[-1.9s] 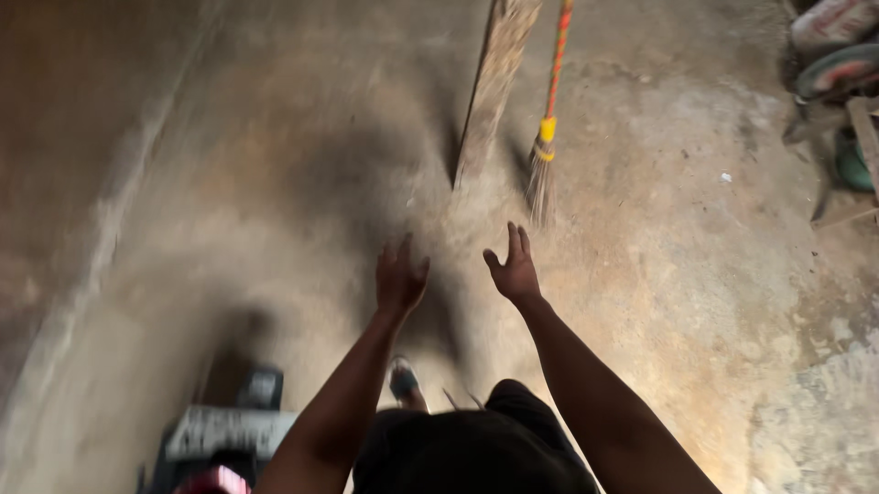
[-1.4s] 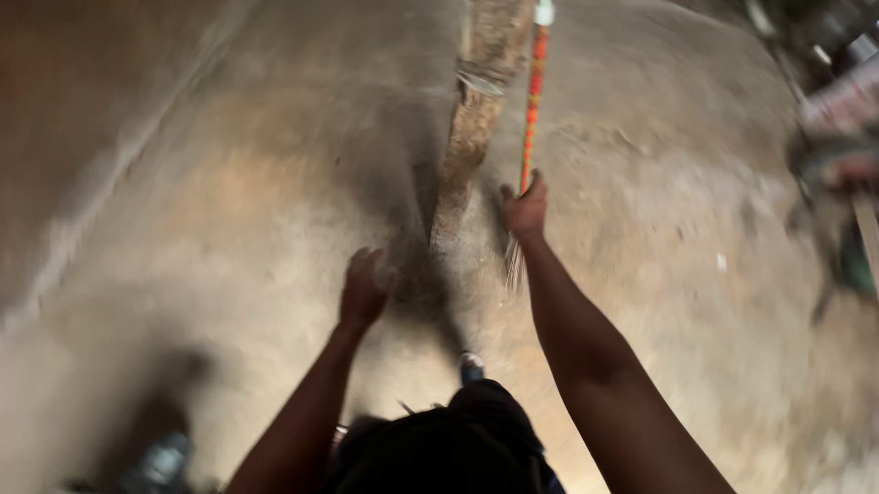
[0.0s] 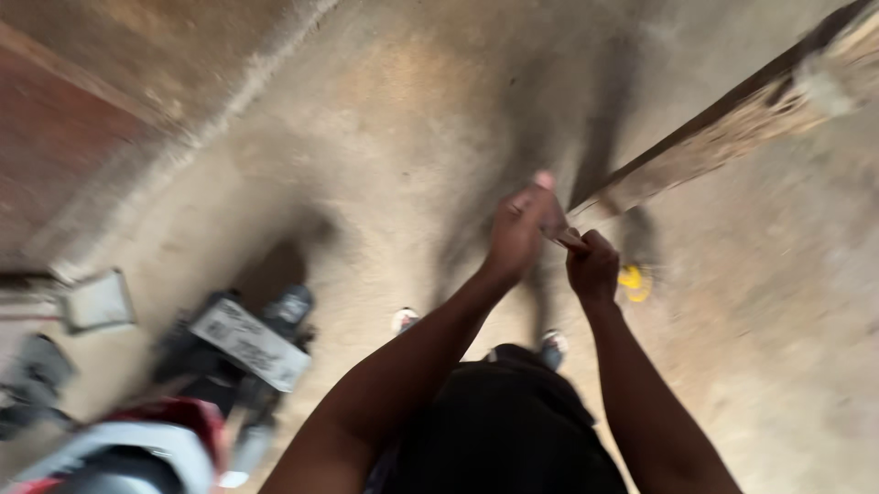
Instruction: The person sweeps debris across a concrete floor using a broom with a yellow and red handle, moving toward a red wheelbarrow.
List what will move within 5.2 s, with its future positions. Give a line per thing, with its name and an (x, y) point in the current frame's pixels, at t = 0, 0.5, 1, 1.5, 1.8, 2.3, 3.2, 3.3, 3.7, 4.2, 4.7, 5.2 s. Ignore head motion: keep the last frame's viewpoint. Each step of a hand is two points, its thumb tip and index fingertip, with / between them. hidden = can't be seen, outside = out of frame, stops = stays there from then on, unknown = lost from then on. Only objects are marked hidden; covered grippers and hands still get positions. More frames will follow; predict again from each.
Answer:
broom with red and yellow handle: (577, 244) (504, 277) (458, 120) (481, 174) (467, 152) (466, 9) outside outside (383, 116) (417, 78) (398, 79) (407, 86)
left hand: (548, 180)/(559, 200) (467, 147)/(458, 180) outside outside outside outside outside outside outside outside outside outside
right hand: (571, 232)/(582, 248) (491, 262)/(519, 261) (433, 74)/(439, 77) (469, 66)/(478, 88) (479, 108)/(486, 114) outside outside outside outside/(353, 5) (369, 4)/(375, 10) outside outside

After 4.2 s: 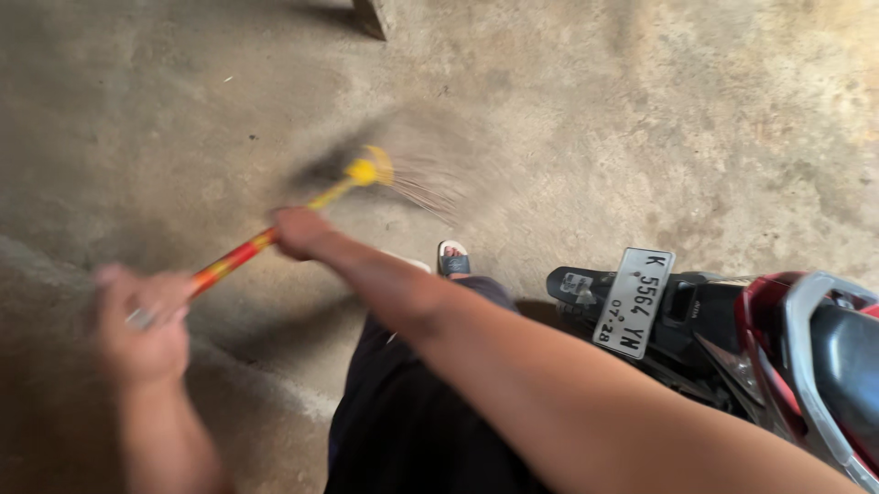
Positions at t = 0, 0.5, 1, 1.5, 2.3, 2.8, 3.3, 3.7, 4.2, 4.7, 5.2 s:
broom with red and yellow handle: (316, 206) (283, 231) (227, 237) (103, 236) (35, 238) (233, 272) outside (163, 216) (182, 63) outside (8, 268)
left hand: (140, 278)/(146, 311) outside (12, 286)/(26, 305) outside outside outside outside outside outside outside outside/(7, 246)
right hand: (276, 239)/(280, 233) (224, 270)/(235, 264) (234, 255)/(240, 249) (89, 253)/(100, 251) (0, 269)/(18, 264) (239, 264)/(252, 263) outside (173, 220)/(187, 218) (190, 111)/(193, 106) outside outside

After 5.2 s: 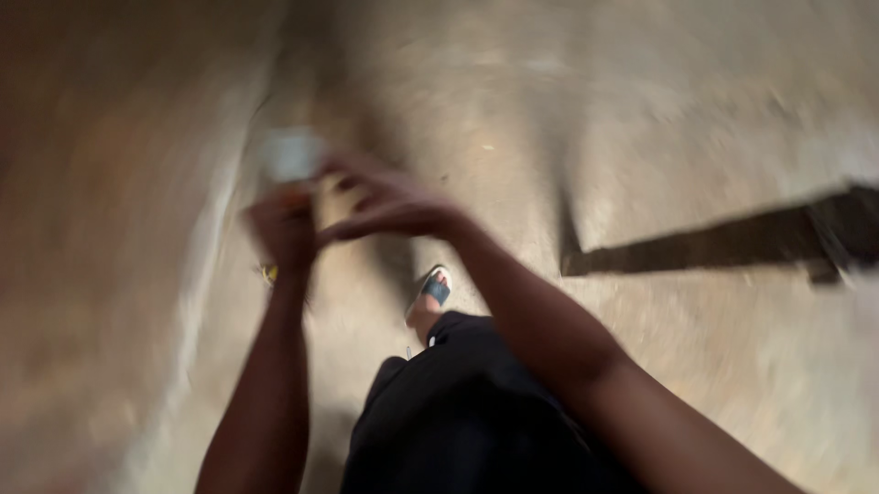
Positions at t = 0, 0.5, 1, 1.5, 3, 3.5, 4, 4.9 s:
broom with red and yellow handle: (286, 220) (349, 428) (554, 309) (525, 331) (320, 371) (372, 217) (332, 221) (288, 58)
left hand: (307, 194)/(305, 209) (371, 395)/(368, 403) (558, 289)/(557, 295) (505, 316)/(504, 322) (330, 360)/(331, 363) (429, 208)/(432, 218) (377, 199)/(376, 206) (319, 86)/(320, 85)
right hand: (341, 236)/(325, 172) (391, 377)/(409, 394) (694, 349)/(681, 369) (710, 277)/(698, 288) (376, 298)/(376, 312) (503, 175)/(494, 197) unknown

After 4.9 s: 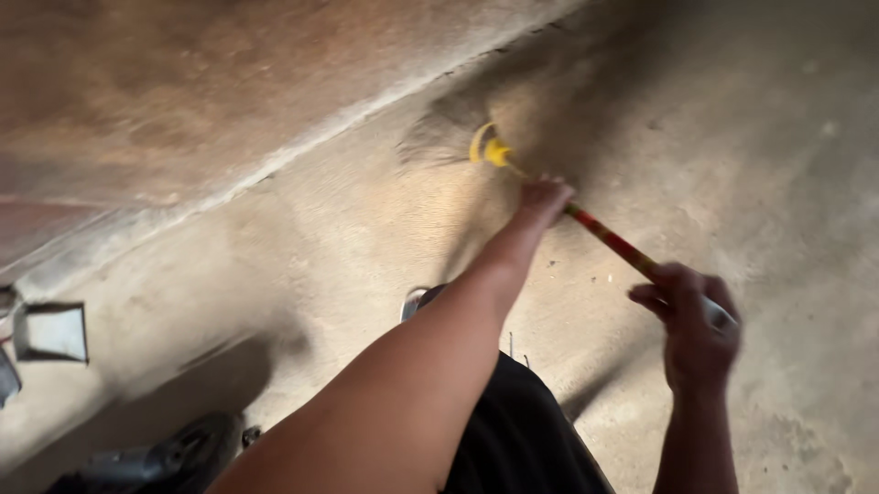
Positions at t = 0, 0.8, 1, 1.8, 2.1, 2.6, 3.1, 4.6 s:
broom with red and yellow handle: (569, 209) (379, 167) (410, 120) (644, 64) (500, 117) (612, 92) (763, 96) outside
left hand: (560, 206)/(561, 207) (379, 192)/(379, 196) (413, 147)/(407, 150) (687, 128)/(665, 137) (492, 147)/(481, 148) (587, 125)/(586, 129) (723, 132)/(706, 136) outside
right hand: (691, 277)/(672, 284) (497, 95)/(483, 105) (517, 46)/(503, 64) outside (695, 61)/(668, 83) (774, 76)/(745, 91) outside outside

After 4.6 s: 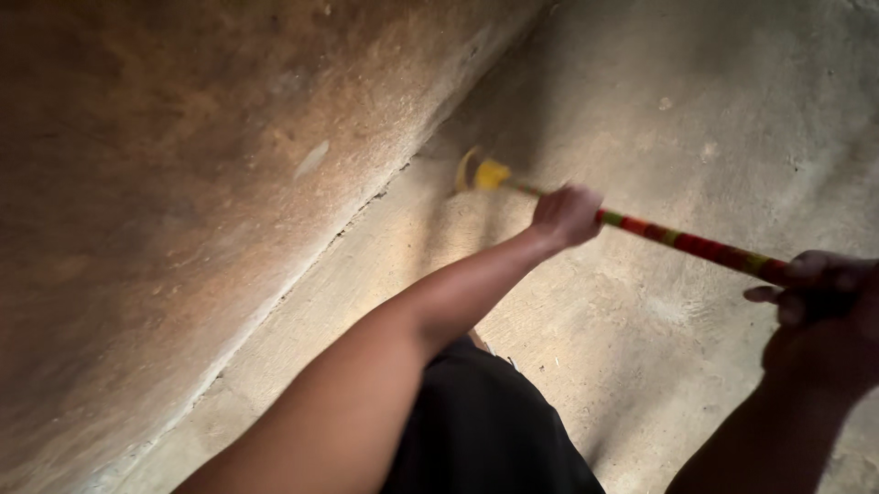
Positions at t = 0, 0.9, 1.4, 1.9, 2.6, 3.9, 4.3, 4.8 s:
broom with red and yellow handle: (602, 217) (629, 160) (577, 218) (714, 223) (745, 187) (729, 45) (848, 14) (791, 23)
left hand: (587, 216)/(582, 225) (624, 163)/(624, 170) (573, 226)/(567, 227) (696, 226)/(683, 230) (709, 203)/(703, 208) (685, 87)/(683, 93) (809, 51)/(807, 55) (744, 73)/(738, 77)
right hand: (877, 266)/(814, 282) (810, 210)/(778, 226) (734, 220)/(716, 232) outside outside outside outside outside

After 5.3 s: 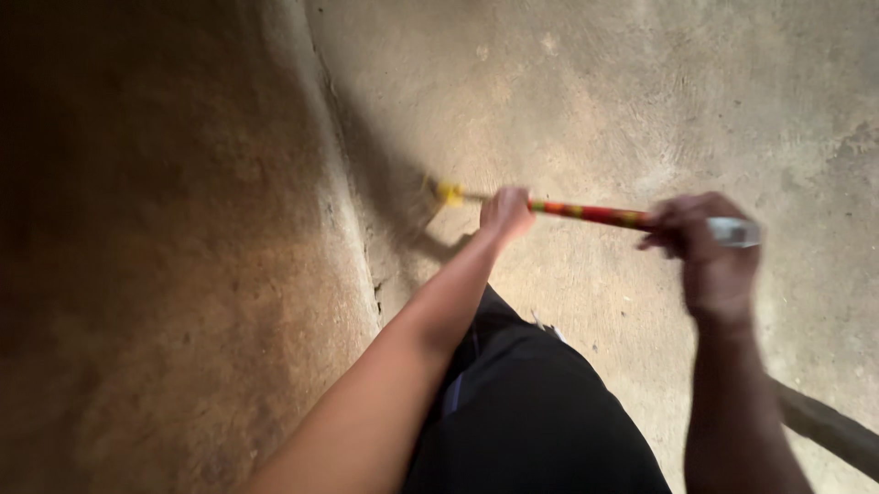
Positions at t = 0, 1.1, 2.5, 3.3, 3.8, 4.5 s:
broom with red and yellow handle: (533, 206) (599, 406) outside (611, 436) (686, 428) outside
left hand: (529, 203)/(531, 209) (589, 365)/(586, 361) outside (615, 423)/(578, 436) outside (735, 476)/(704, 486)
right hand: (690, 202)/(678, 228) outside outside (538, 368)/(536, 374) (596, 385)/(604, 367) (633, 488)/(632, 484)

